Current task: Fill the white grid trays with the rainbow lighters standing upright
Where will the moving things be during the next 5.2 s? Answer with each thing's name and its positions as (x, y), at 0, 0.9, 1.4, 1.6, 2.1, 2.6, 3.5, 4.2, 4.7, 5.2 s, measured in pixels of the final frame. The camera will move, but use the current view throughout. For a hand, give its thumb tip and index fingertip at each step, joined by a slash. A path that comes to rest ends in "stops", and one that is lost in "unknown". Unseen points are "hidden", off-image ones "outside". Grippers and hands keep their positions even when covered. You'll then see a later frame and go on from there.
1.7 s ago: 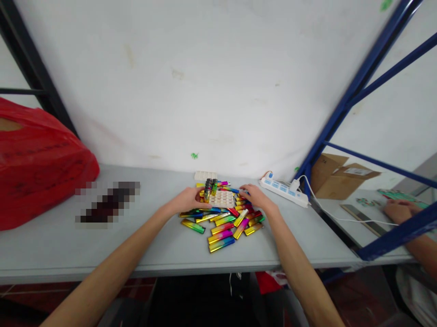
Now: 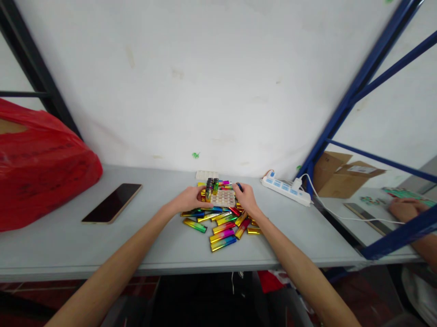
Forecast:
blue and gold lighter: (240, 188) (230, 188) (219, 188) (218, 188) (216, 186) (215, 191) stops
pink and gold lighter: hidden hidden hidden hidden hidden (244, 198) (249, 184) (251, 184) (249, 185) (241, 187)
right hand: (233, 184)/(239, 194) (229, 184)/(228, 191) (217, 189)/(217, 187) (216, 189)/(217, 188) (214, 189)/(218, 188) (246, 193)/(245, 192) (251, 175)/(247, 182) (250, 176)/(247, 180) (247, 176)/(248, 189) (240, 176)/(239, 189)

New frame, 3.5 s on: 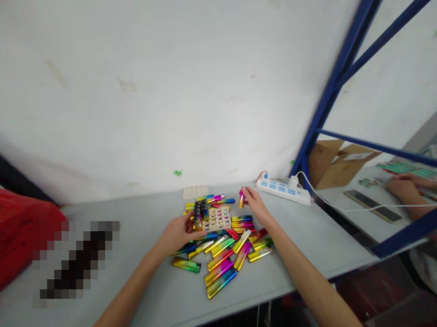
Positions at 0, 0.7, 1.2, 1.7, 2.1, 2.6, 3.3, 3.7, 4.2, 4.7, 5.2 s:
pink and gold lighter: (242, 198) (244, 198) (242, 200) (233, 206) (222, 217) (209, 215) stops
blue and gold lighter: hidden hidden hidden hidden hidden hidden (241, 218) (239, 214) (238, 208) (234, 203) (233, 206)
right hand: (242, 187)/(240, 195) (241, 190)/(239, 193) (238, 190)/(242, 204) (230, 193)/(232, 208) (217, 213)/(222, 215) (206, 218)/(209, 217) (235, 203)/(233, 201) (242, 223)/(242, 216) (241, 212)/(239, 209) (231, 199)/(234, 205) (223, 206)/(231, 213)

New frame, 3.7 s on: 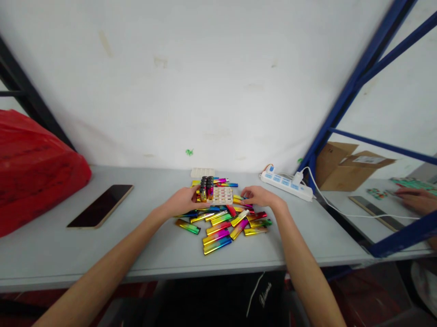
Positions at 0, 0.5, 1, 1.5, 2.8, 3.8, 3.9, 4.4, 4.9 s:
blue and gold lighter: (240, 197) (240, 192) (237, 183) (236, 185) (210, 192) stops
magenta and gold lighter: hidden (241, 201) (241, 201) hidden hidden (242, 199) (240, 200) (235, 187) (240, 181)
right hand: (242, 205)/(243, 199) (242, 195)/(241, 193) (235, 178)/(237, 185) (227, 183)/(233, 192) (209, 195)/(214, 196) (246, 205)/(244, 201) (245, 203)/(244, 200) (232, 181)/(232, 185) (234, 176)/(235, 186)

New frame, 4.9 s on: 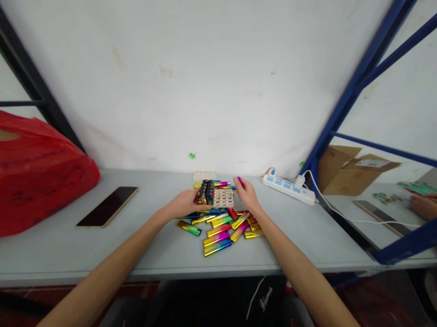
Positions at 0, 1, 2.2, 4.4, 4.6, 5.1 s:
magenta and gold lighter: (241, 183) (229, 186) (218, 187) (217, 188) (218, 188) hidden
blue and gold lighter: (229, 187) hidden hidden hidden (233, 181) (219, 187)
right hand: (234, 179)/(236, 188) (227, 183)/(228, 189) (224, 186)/(220, 187) unknown

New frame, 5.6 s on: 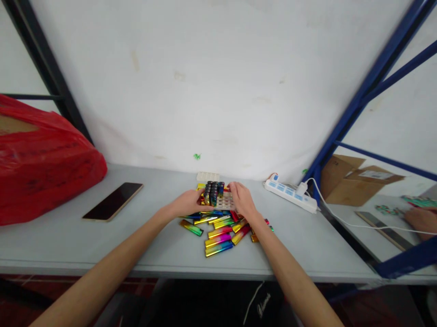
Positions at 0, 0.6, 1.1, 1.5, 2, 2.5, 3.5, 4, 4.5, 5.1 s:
pink and gold lighter: hidden (231, 190) (238, 185) (242, 184) (247, 187) (238, 184) (225, 191) (221, 194) stops
right hand: (229, 186)/(226, 189) (235, 193)/(230, 193) (237, 185)/(237, 187) (240, 179)/(239, 181) (246, 181)/(246, 191) (235, 182)/(231, 183) (220, 191)/(225, 192) (228, 187)/(227, 195) (234, 194)/(228, 189) (236, 189)/(234, 191)

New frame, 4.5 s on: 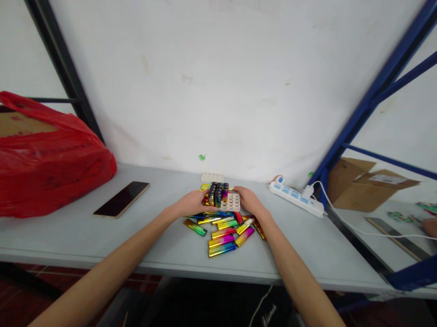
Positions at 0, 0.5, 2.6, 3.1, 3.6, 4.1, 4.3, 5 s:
red and gold lighter: (232, 189) (234, 189) hidden (229, 195) (228, 196) stops

